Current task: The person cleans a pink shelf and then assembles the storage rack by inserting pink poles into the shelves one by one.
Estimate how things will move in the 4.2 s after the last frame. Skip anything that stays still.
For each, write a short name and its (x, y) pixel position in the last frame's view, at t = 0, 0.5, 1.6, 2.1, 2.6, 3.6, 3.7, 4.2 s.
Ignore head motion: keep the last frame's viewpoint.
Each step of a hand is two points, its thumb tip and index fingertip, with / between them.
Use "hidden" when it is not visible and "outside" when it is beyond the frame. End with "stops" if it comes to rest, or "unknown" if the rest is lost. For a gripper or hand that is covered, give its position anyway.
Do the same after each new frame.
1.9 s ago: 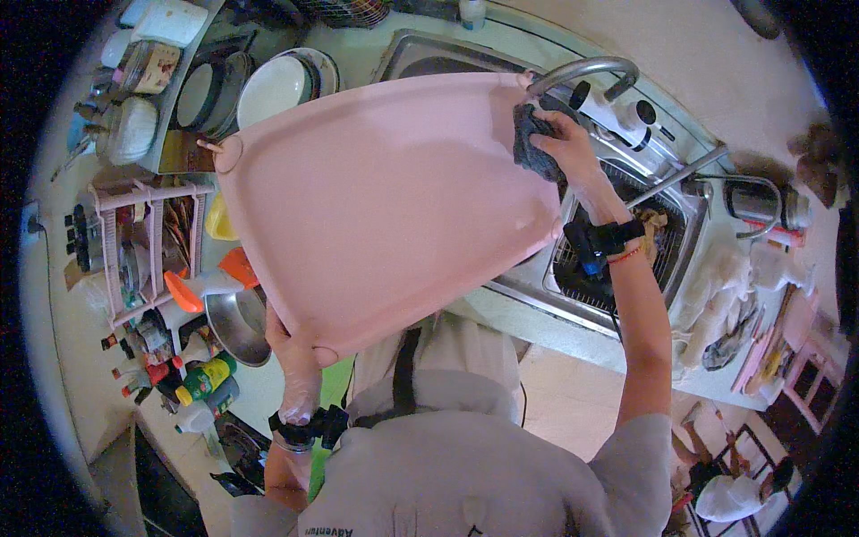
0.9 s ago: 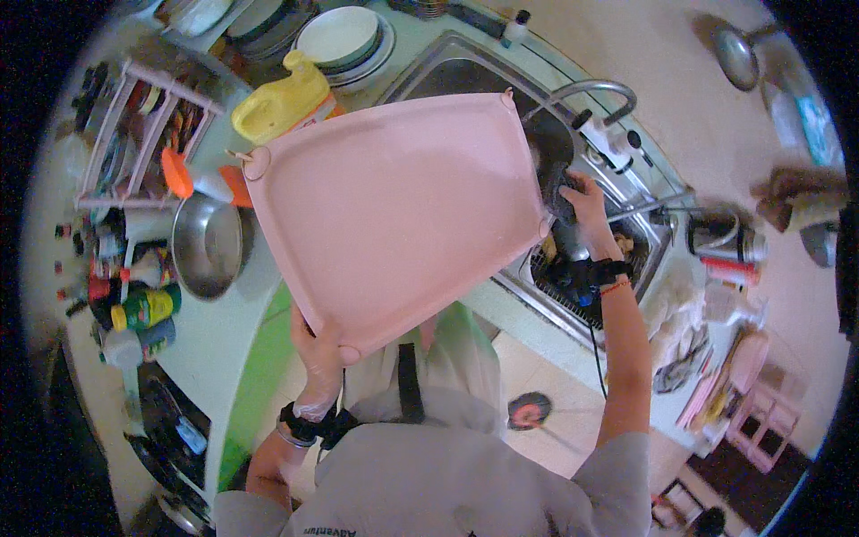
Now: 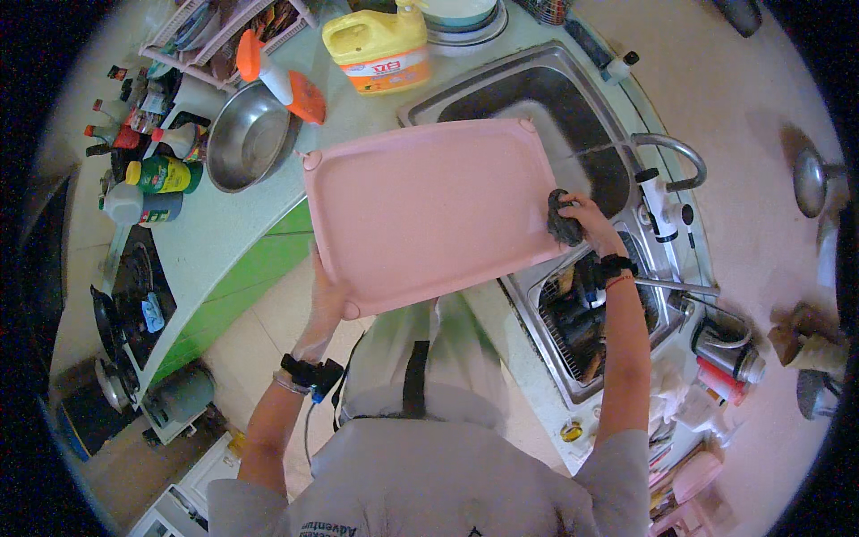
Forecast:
dark gray scrubbing cloth: (562, 219) (561, 221) (514, 154) (485, 146) (489, 145) (538, 214) (539, 217) (509, 248)
left hand: (348, 275)/(326, 241) (416, 228)/(451, 197) (443, 239)/(478, 190) (442, 242)/(477, 192) (439, 243)/(479, 194) (443, 240)/(481, 193) stops
right hand: (561, 206)/(561, 198) (560, 211)/(560, 201) (515, 161)/(517, 145) (484, 163)/(482, 144) (491, 158)/(485, 145) (543, 219)/(541, 218) (546, 223)/(543, 223) (523, 250)/(515, 239)

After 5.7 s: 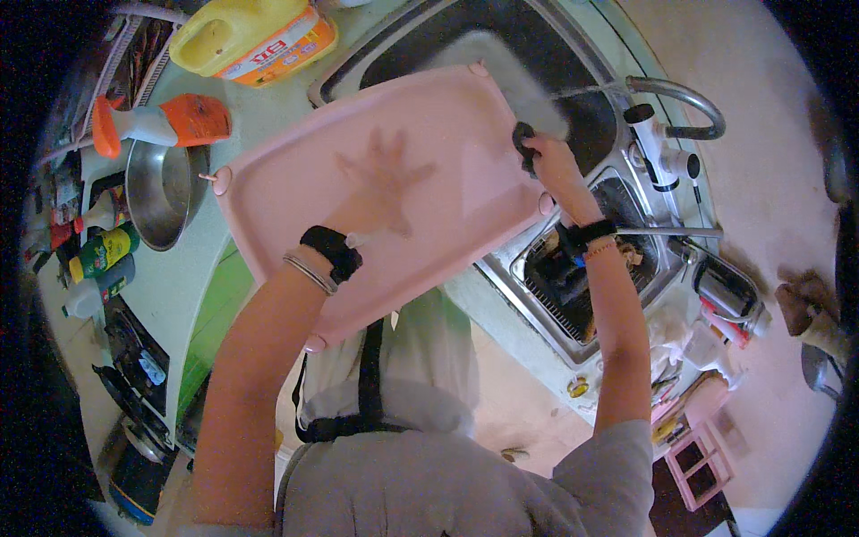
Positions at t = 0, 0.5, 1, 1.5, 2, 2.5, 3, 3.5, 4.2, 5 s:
pink plastic shelf tray: (378, 195) (382, 192) (388, 188) (387, 189) (389, 186) (392, 185) (393, 184) (381, 187) (397, 194) (541, 66)
dark gray scrubbing cloth: (525, 146) (525, 203) (572, 127) (602, 192) (601, 201) stops
left hand: (409, 228)/(436, 163) (403, 225)/(435, 160) (403, 225)/(437, 161) (401, 226)/(434, 158) (401, 228)/(432, 160) (403, 228)/(432, 159) (406, 222)/(436, 157) (405, 210)/(421, 158) (313, 225)/(317, 178) (256, 250)/(238, 203)
right hand: (541, 150)/(528, 139) (536, 227)/(522, 210) (573, 122)/(573, 101) (617, 180)/(621, 166) (587, 83)/(578, 76) (685, 177)/(697, 172) (670, 173)/(671, 182) (441, 260)/(423, 230) (423, 269)/(415, 259) (613, 167)/(603, 152)

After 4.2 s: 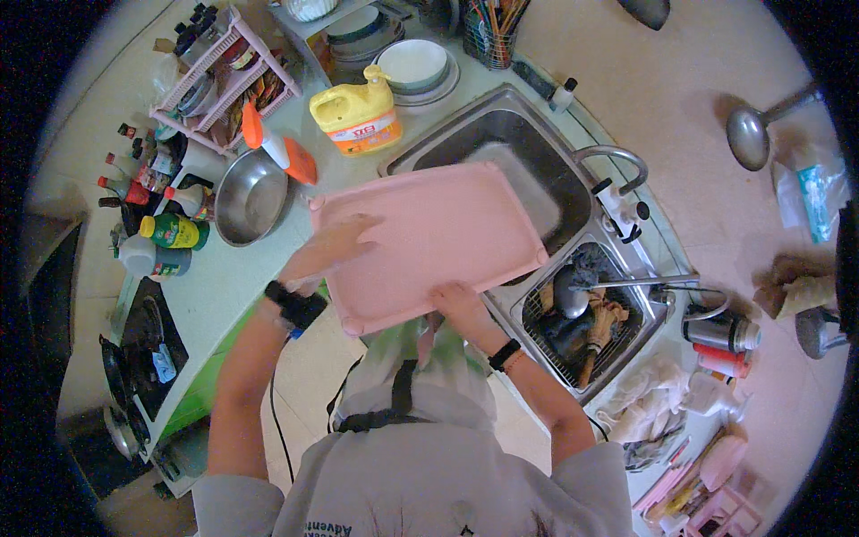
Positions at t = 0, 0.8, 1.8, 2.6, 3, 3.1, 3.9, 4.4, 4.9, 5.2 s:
pink plastic shelf tray: (427, 244) (515, 151) (614, 137) (616, 149) (626, 157) (626, 157) (631, 239) (689, 425) outside outside
left hand: (370, 246)/(378, 217) (337, 237)/(335, 205) (374, 217)/(380, 191) unknown
right hand: (440, 303)/(435, 295) (564, 207)/(558, 200) (666, 224)/(663, 206) (664, 233)/(660, 214) (665, 242)/(662, 222) (666, 246)/(664, 224) (647, 352)/(643, 333) (647, 516)/(650, 501) outside outside

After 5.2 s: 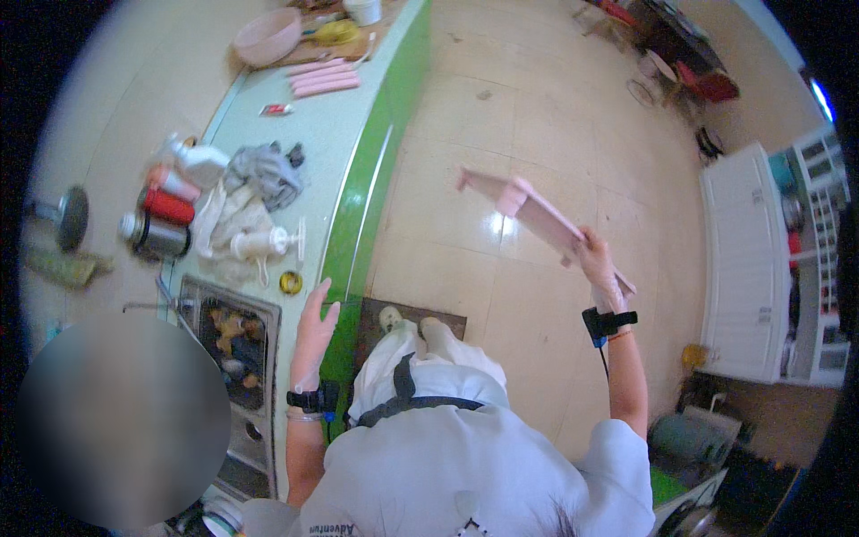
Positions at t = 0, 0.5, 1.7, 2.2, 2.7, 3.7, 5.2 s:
pink plastic shelf tray: (544, 226) (540, 343) (475, 100) (321, 58) (265, 11) (265, 23) (263, 33)
left hand: (333, 303)/(325, 282) (359, 236)/(361, 214) (371, 202)/(362, 191) (306, 198)/(294, 193) (296, 206)/(283, 207) (321, 166)/(306, 171) (307, 232)/(319, 239)
right hand: (573, 238)/(569, 234) (542, 361)/(555, 351) (509, 141)/(505, 131) (381, 70)/(373, 68) (300, 17)/(291, 17) (297, 30)/(287, 29) (307, 145)/(303, 143)

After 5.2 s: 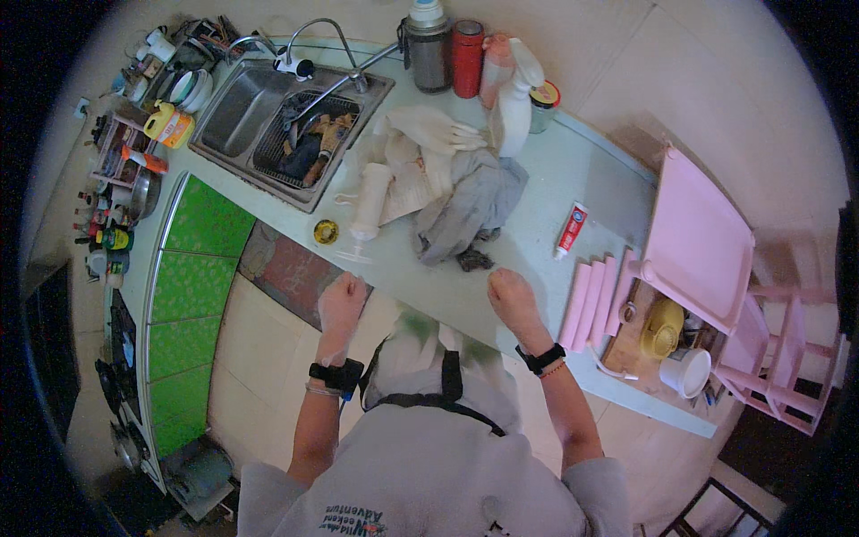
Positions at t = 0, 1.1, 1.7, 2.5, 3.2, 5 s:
dark gray scrubbing cloth: (298, 105) (298, 105) (298, 105) (301, 111) (193, 74) (213, 94)
left hand: (362, 277)/(351, 289) (286, 243)/(276, 257) (211, 287)/(209, 294) (171, 231)/(173, 233) (203, 104)/(207, 77) (212, 97)/(217, 83)
right hand: (489, 286)/(493, 282) (430, 253)/(429, 247) (304, 213)/(316, 212) (308, 116)/(315, 114) (207, 53)/(212, 54) (215, 108)/(228, 88)

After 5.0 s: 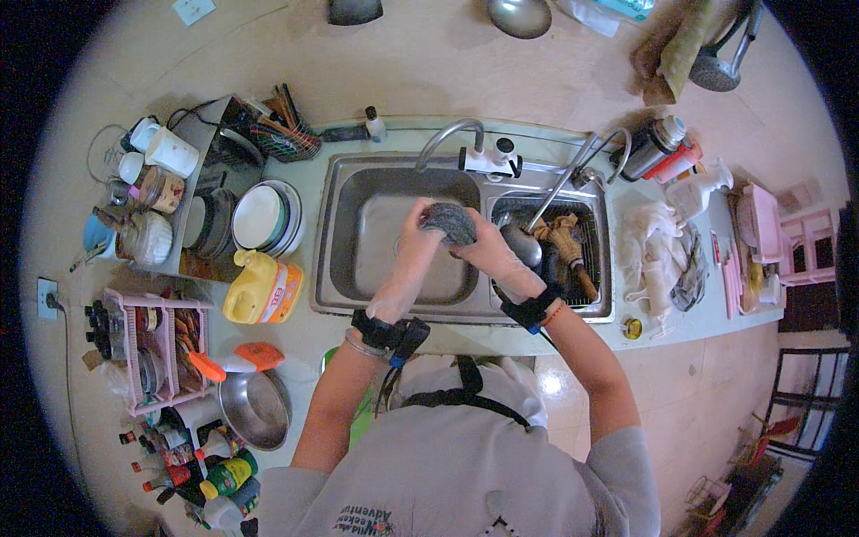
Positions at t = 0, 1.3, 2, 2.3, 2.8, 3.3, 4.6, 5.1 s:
dark gray scrubbing cloth: (447, 223) (459, 230) (460, 231) (459, 231) (466, 235) (445, 243) (464, 247) (454, 228)
left hand: (445, 228)/(440, 203) (448, 232)/(448, 228) (453, 239)/(445, 234) (452, 237)/(446, 232) (440, 241)/(453, 217) (449, 236)/(447, 239) stops
right hand: (448, 245)/(453, 208) (462, 238)/(466, 232) (466, 230)/(471, 229) (465, 233)/(470, 228) (471, 237)/(466, 219) (469, 239)/(460, 221) (455, 265)/(462, 262) (465, 219)/(468, 219)

